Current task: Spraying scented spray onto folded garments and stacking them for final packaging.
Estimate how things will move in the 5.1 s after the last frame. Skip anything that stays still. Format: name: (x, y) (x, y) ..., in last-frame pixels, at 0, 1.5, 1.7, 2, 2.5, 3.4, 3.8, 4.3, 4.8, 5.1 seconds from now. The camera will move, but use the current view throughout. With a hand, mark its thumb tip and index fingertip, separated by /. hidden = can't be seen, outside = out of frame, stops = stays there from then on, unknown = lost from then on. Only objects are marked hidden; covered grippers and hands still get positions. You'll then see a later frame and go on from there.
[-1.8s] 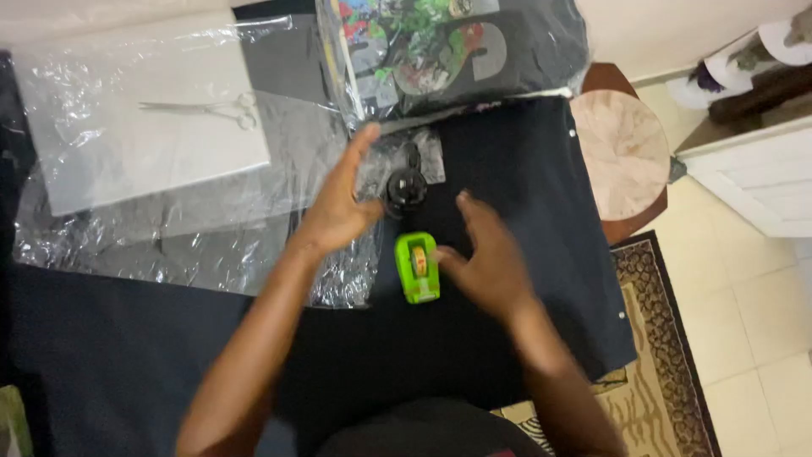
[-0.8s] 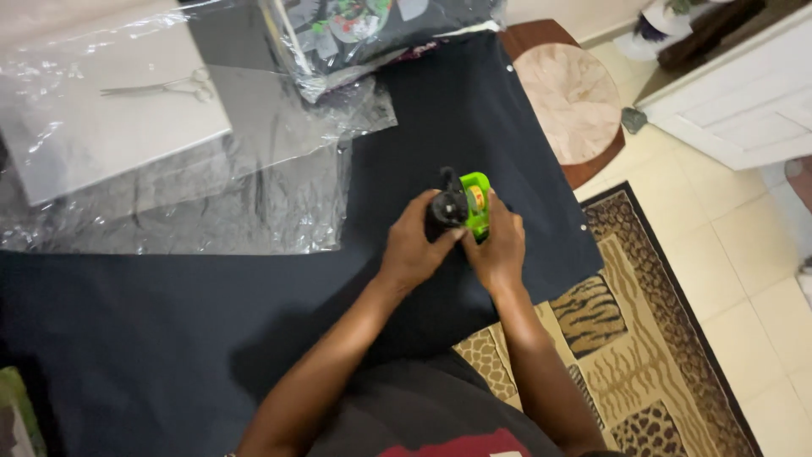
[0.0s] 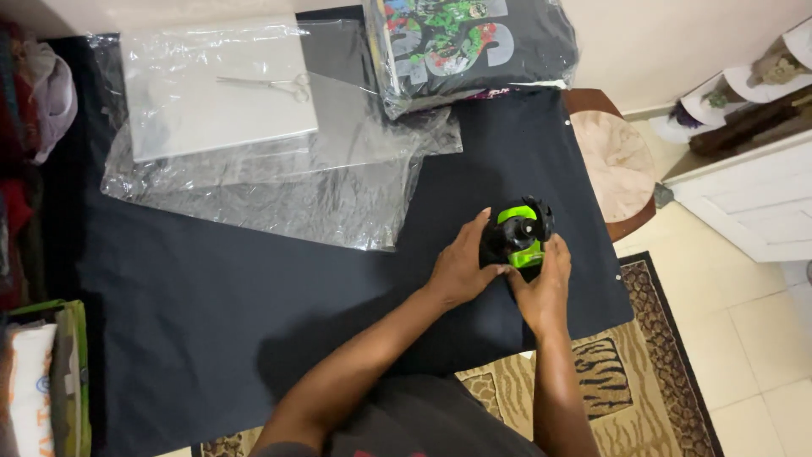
black spray bottle: (507, 236) (485, 238) stops
green tape dispenser: (521, 236) (469, 231) stops
clear plastic bag: (266, 165) (202, 154) (207, 102) (233, 94) (225, 92) (244, 98) (186, 96) (174, 117) stops
left hand: (501, 270)/(486, 209) (87, 247)/(94, 248) (95, 202)/(100, 206) (122, 182)/(106, 182) (169, 140)/(140, 127) (186, 135)/(152, 115) (157, 192)/(101, 161) outside outside outside
right hand: (509, 269)/(545, 231) (317, 129)/(285, 86) (350, 99)/(340, 51) (382, 115)/(378, 72) (320, 102)/(331, 60) (337, 124)/(346, 98) (284, 104)/(291, 80) (3, 197)/(7, 194) outside outside

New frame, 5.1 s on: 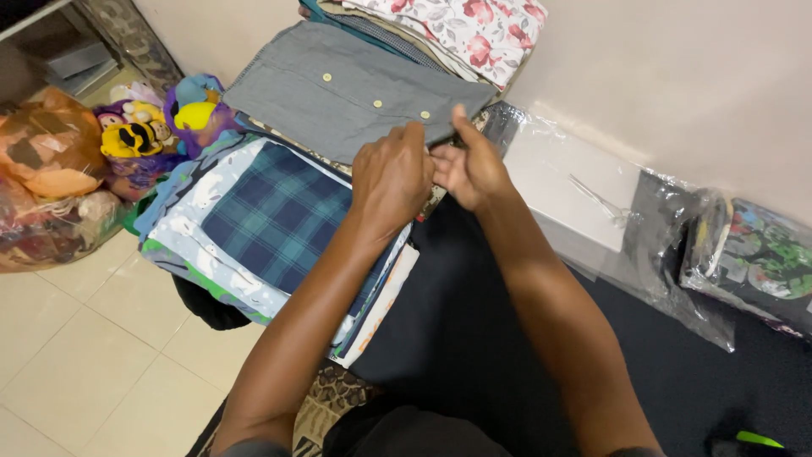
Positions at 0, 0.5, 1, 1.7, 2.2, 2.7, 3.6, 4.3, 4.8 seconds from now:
folded grey button-up shirt: (362, 95) (346, 73) (365, 105) (500, 291) (502, 333) (514, 343) (522, 345) (562, 360) (515, 351)
left hand: (425, 149)/(416, 150) (350, 117)/(363, 111) (343, 86)/(367, 76) (460, 259)/(483, 255) (414, 310)/(425, 300) (441, 312)/(437, 302) (425, 355)/(457, 316) (462, 314)/(487, 295) (475, 280)/(475, 273)
right hand: (461, 113)/(442, 123) (408, 67)/(406, 62) (466, 152)/(458, 105) (596, 376)/(612, 341) (588, 395)/(595, 363) (605, 403)/(615, 380) (630, 438)/(625, 396) (671, 427)/(664, 408) (618, 390)/(612, 404)

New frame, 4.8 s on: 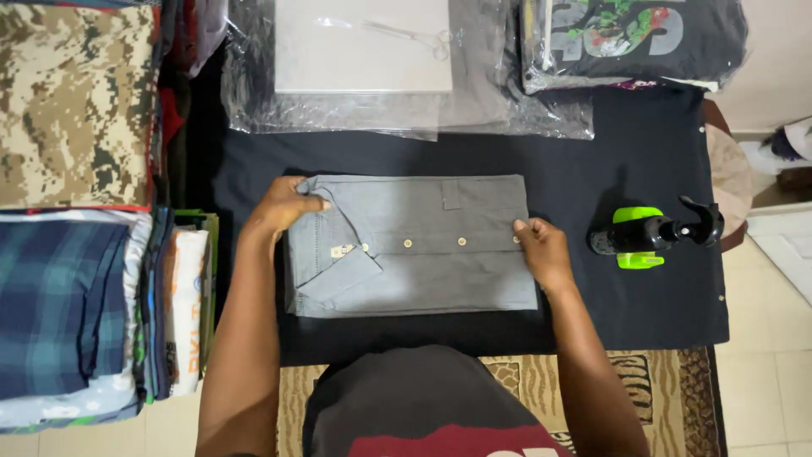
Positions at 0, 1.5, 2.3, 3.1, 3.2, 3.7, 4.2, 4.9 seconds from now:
black spray bottle: (643, 235) (643, 235) (643, 235) (643, 235) (643, 235) (643, 235) (619, 213) (428, 261)
left hand: (324, 206)/(324, 195) (397, 262)/(364, 215) (365, 258)/(325, 219) (368, 202)/(351, 171) (369, 202)/(351, 171) (370, 198)/(353, 169) (366, 202)/(349, 172) (357, 201)/(346, 174)
right hand: (516, 224)/(516, 240) (454, 244)/(479, 210) (480, 249)/(507, 211) (470, 203)/(493, 171) (486, 211)/(510, 181) (639, 250)/(693, 255) (628, 184)/(645, 168) (389, 224)/(399, 222)

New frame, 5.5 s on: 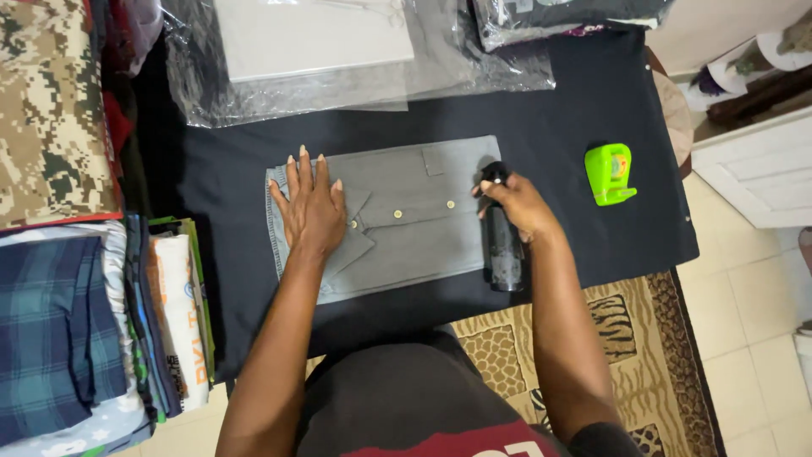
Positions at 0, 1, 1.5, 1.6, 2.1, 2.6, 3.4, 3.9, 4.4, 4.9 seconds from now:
black spray bottle: (501, 239) (431, 318) (399, 322) (403, 320) (472, 319) (518, 316) (524, 245) (560, 184) (604, 135) (593, 134)
left hand: (337, 184)/(320, 158) (325, 291)/(317, 256) (325, 280)/(315, 254) (325, 279)/(316, 254) (330, 272)/(319, 249) (443, 225)/(432, 189) (484, 188)/(482, 155) (488, 175)/(490, 141) (488, 173)/(483, 143) (428, 178)/(408, 141)
right hand: (482, 186)/(478, 193) (396, 279)/(399, 257) (356, 311)/(354, 272) (362, 309)/(359, 273) (436, 287)/(435, 262) (492, 272)/(488, 254) (496, 199)/(491, 187) (559, 145)/(565, 123) (611, 116)/(661, 93) (487, 186)/(517, 137)

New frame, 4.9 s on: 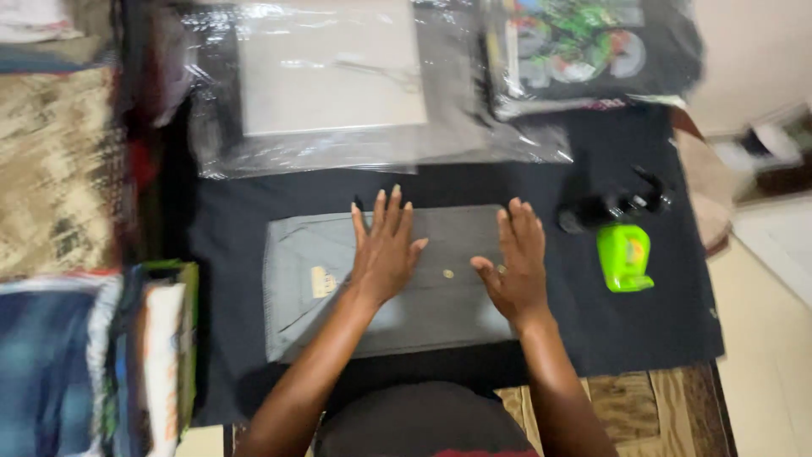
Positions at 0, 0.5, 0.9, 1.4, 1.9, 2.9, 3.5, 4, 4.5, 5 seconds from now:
folded camouflage garment: (53, 175) (53, 175) (53, 175) (3, 158) outside (94, 155) (369, 280) (404, 278) (401, 276) (404, 282)
left hand: (423, 242)/(406, 204) (355, 260)/(327, 231) (171, 236)/(102, 206) (109, 208)/(97, 204) (31, 244)/(5, 249) (60, 172)/(100, 145) (296, 236)/(330, 217) (289, 269)/(327, 246) (330, 310)/(330, 282) (311, 314)/(280, 276)
right hand: (477, 259)/(510, 213) (466, 245)/(481, 209) (363, 207)/(369, 182) (157, 160)/(168, 164) (116, 136)/(113, 141) (193, 176)/(170, 155) (470, 299)/(458, 244) (495, 295)/(488, 241) (501, 316)/(515, 253) (512, 301)/(526, 257)

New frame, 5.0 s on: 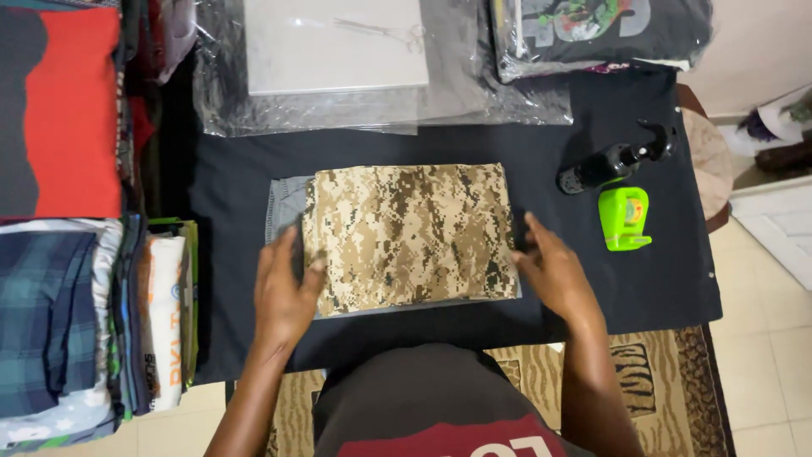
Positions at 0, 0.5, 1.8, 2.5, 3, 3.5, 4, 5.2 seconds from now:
black spray bottle: (604, 168) (604, 168) (604, 168) (604, 168) (604, 162) (461, 190) (448, 198) (538, 250)
left hand: (316, 267)/(285, 229) (333, 178)/(326, 177) (407, 237)/(392, 202) (354, 279)/(322, 243) (371, 195)/(351, 166) (352, 194)/(340, 169) (350, 195)/(339, 171) (360, 282)/(339, 247)
right hand: (515, 257)/(530, 214) (412, 220)/(426, 183) (413, 247)/(430, 209) (547, 240)/(560, 223) (616, 131)/(644, 108) (414, 189)/(412, 182) (407, 199)/(415, 189) (499, 238)/(502, 224)

